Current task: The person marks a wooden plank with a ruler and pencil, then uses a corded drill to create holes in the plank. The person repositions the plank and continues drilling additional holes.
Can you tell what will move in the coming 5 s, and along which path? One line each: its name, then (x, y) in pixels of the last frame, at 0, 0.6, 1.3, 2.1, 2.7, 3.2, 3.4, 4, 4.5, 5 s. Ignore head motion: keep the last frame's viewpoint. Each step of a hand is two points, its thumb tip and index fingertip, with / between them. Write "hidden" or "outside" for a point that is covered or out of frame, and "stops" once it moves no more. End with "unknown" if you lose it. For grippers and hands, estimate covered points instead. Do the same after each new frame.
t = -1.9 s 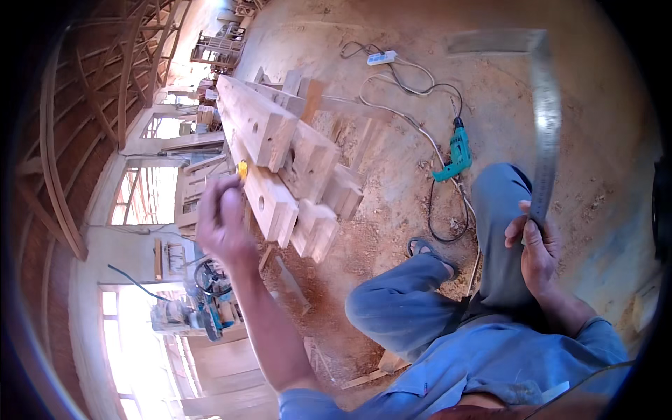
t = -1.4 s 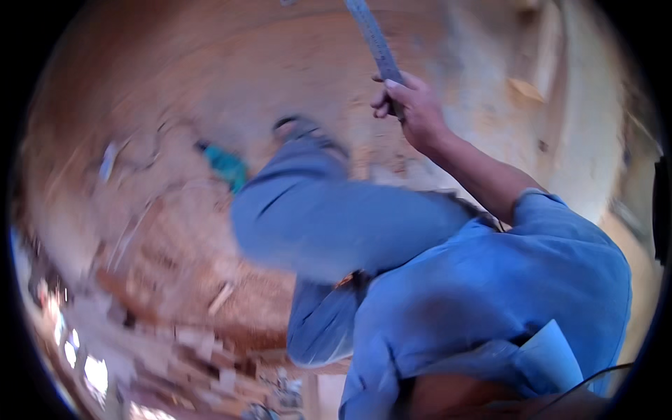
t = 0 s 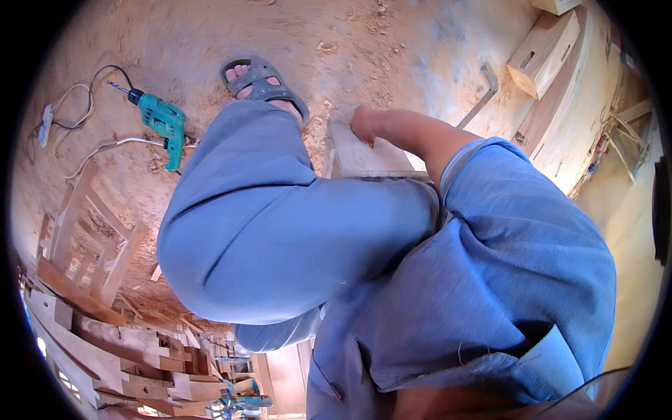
steel L-shaped try square ruler: (481, 103) (481, 103) (502, 112) (486, 106) (488, 100) hidden outside (195, 395) outside (202, 408)
red and white carpenter pencil: hidden hidden hidden hidden hidden (345, 67) outside (114, 370) (100, 299) (82, 278)
left hand: (335, 137)/(320, 123) (332, 144)/(315, 128) (276, 160)/(254, 141) (214, 386)/(198, 393) (220, 354)/(212, 351) (240, 417)/outside (229, 405)/outside (183, 385)/(181, 369) outside (198, 393)/(195, 395)
right hand: (368, 135)/(368, 133) (353, 113)/(350, 108) (461, 114)/(465, 111) (433, 102)/(436, 99) (436, 86)/(436, 85) (228, 107)/(240, 97) (212, 402)/(204, 395) (114, 357)/(103, 349) (110, 296)/(101, 286) (93, 273)/(85, 268)

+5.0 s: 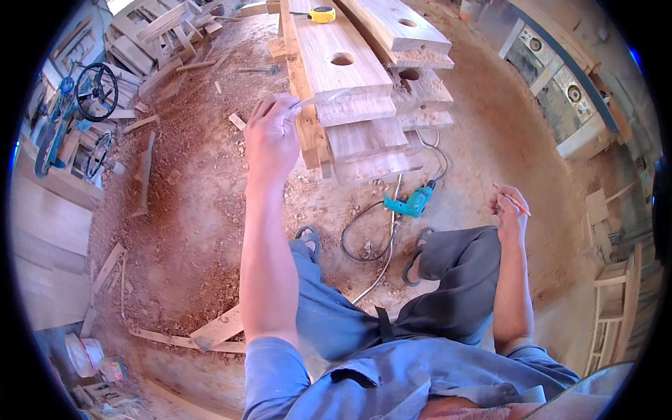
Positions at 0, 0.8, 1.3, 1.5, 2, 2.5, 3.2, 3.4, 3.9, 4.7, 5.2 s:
steel L-shaped try square ruler: (320, 99) (326, 108) (327, 107) (328, 104) (335, 161) (355, 187) (367, 106) (361, 105) stops
red and white carpenter pencil: (513, 202) (510, 204) (505, 205) (507, 210) (506, 208) (499, 208) (460, 104) (449, 97) (445, 105) (441, 106) (467, 116)
left hand: (293, 107)/(295, 99) (302, 119)/(305, 111) (296, 135)/(299, 119) (296, 126)/(303, 106) (306, 169)/(314, 159) (321, 194)/(335, 176) (300, 129)/(293, 102) (294, 135)/(289, 110) (301, 132)/(301, 110) (301, 128)/(301, 113) (307, 127)/(303, 111)
right hand: (500, 195)/(497, 187) (496, 196)/(494, 189) (492, 197)/(489, 191) (491, 200)/(490, 196) (492, 200)/(490, 195) (482, 195)/(482, 189) (431, 94)/(437, 91) (424, 88)/(429, 84) (423, 92)/(425, 91) (423, 94)/(422, 90) (443, 100)/(431, 86)

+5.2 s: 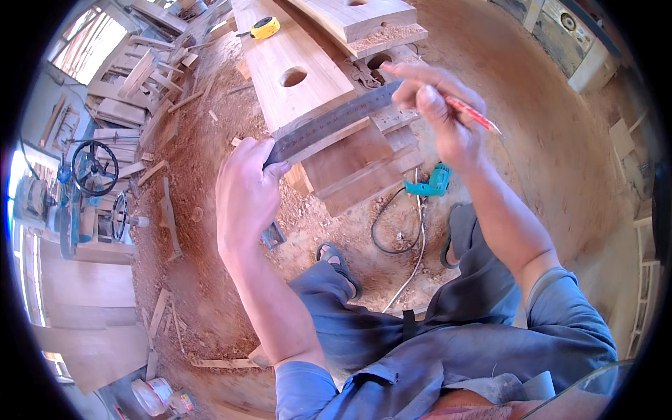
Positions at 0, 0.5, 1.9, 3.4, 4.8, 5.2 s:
red and white carpenter pencil: (454, 103) (390, 113) (439, 78) (380, 118) (391, 117) (438, 86)
right hand: (417, 93)/(399, 77) (350, 113)/(347, 112) (420, 72)/(398, 73) (340, 118)/(339, 112) (344, 112)/(343, 101) (408, 82)/(407, 65)

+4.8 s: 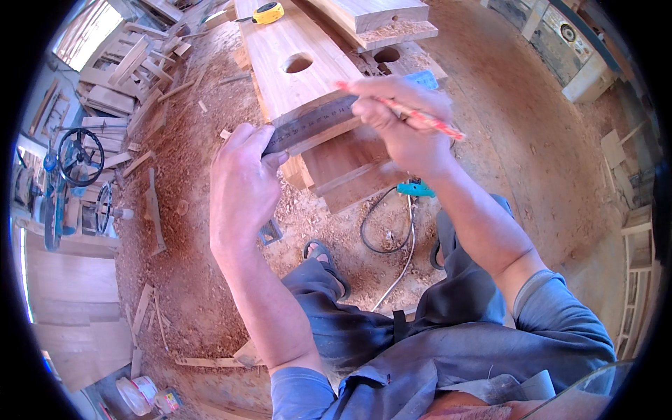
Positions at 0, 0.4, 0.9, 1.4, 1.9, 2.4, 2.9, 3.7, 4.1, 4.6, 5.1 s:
steel L-shaped try square ruler: (323, 118) (339, 110) (338, 111) (338, 111) (339, 111) (335, 113) (330, 114) (319, 122) (320, 122) (319, 122) (335, 137)
red and white carpenter pencil: (404, 111) (448, 85) (445, 84) (445, 86) (446, 87) (445, 88) (455, 106) (385, 121) (385, 121) (384, 122) (442, 104)
left hand: (278, 157)/(271, 131) (274, 156)/(268, 137) (275, 157)/(270, 135) (274, 157)/(268, 137) (275, 158)/(270, 138) (275, 155)/(273, 134) (279, 154)/(274, 133) (278, 156)/(271, 136) (276, 156)/(275, 133) (279, 154)/(274, 130) (285, 173)/(279, 144)
right hand: (354, 103)/(354, 91) (416, 78)/(419, 60) (410, 82)/(418, 61) (410, 82)/(419, 63) (411, 82)/(418, 62) (412, 82)/(418, 64) (418, 94)/(406, 71) (343, 114)/(342, 109) (343, 115)/(341, 107) (342, 115)/(340, 107) (395, 81)/(396, 64)

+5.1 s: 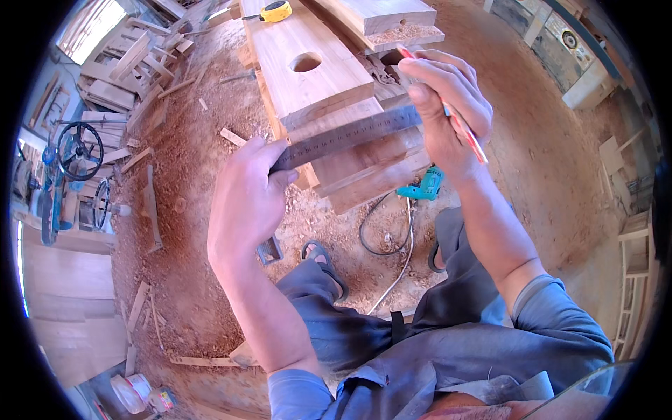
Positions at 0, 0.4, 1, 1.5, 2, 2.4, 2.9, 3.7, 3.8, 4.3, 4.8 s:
steel L-shaped try square ruler: (341, 138) (341, 139) (215, 31) (257, 15) (249, 18) (255, 16) (258, 14) (276, 9) (268, 8) (417, 199) (382, 171)
red and white carpenter pencil: (449, 108) (466, 125) (596, 143) (473, 204) (407, 180) (376, 160) (364, 159) (453, 119) (474, 139) (459, 200) (472, 142)
left hand: (290, 172)/(284, 142) (275, 162)/(254, 129) (258, 157)/(259, 157) (270, 135)/(271, 123) (267, 134)/(266, 123) (268, 133)/(264, 121) (270, 133)/(268, 124) (270, 144)/(267, 131) (267, 156)/(260, 136) (327, 228)/(303, 192) (302, 219)/(264, 184)
right hand: (404, 84)/(406, 67) (426, 116)/(426, 114) (606, 130)/(563, 84) (453, 201)/(450, 193) (401, 184)/(390, 160) (364, 165)/(364, 140) (350, 161)/(349, 140) (434, 120)/(424, 86) (458, 141)/(447, 107) (441, 220)/(444, 184) (473, 152)/(467, 140)

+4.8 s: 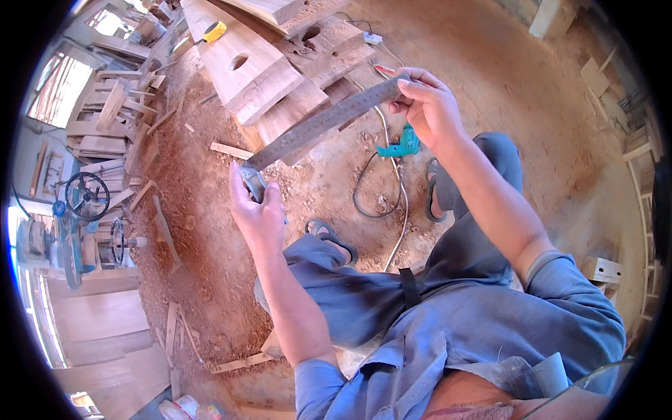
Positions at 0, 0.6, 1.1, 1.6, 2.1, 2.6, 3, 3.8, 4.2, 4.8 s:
steel L-shaped try square ruler: (320, 123) (324, 124) (322, 126) (321, 124) (320, 125) (320, 125) (318, 128) (310, 137) stops
red and white carpenter pencil: (395, 75) (394, 79) (390, 79) (389, 78) (389, 79) (391, 79) (399, 73) (352, 115) stops
left hand: (270, 182)/(235, 163) (276, 182)/(267, 161) (283, 180)/(269, 160) (283, 178)/(269, 159) (281, 179)/(268, 159) (282, 175)/(270, 157) stops
right hand: (398, 82)/(391, 75) (378, 87)/(374, 78) (376, 84)/(371, 76) (373, 85)/(369, 77) (373, 86)/(370, 77) (375, 85)/(371, 75) (406, 74)/(385, 62) (335, 123)/(336, 118) stops

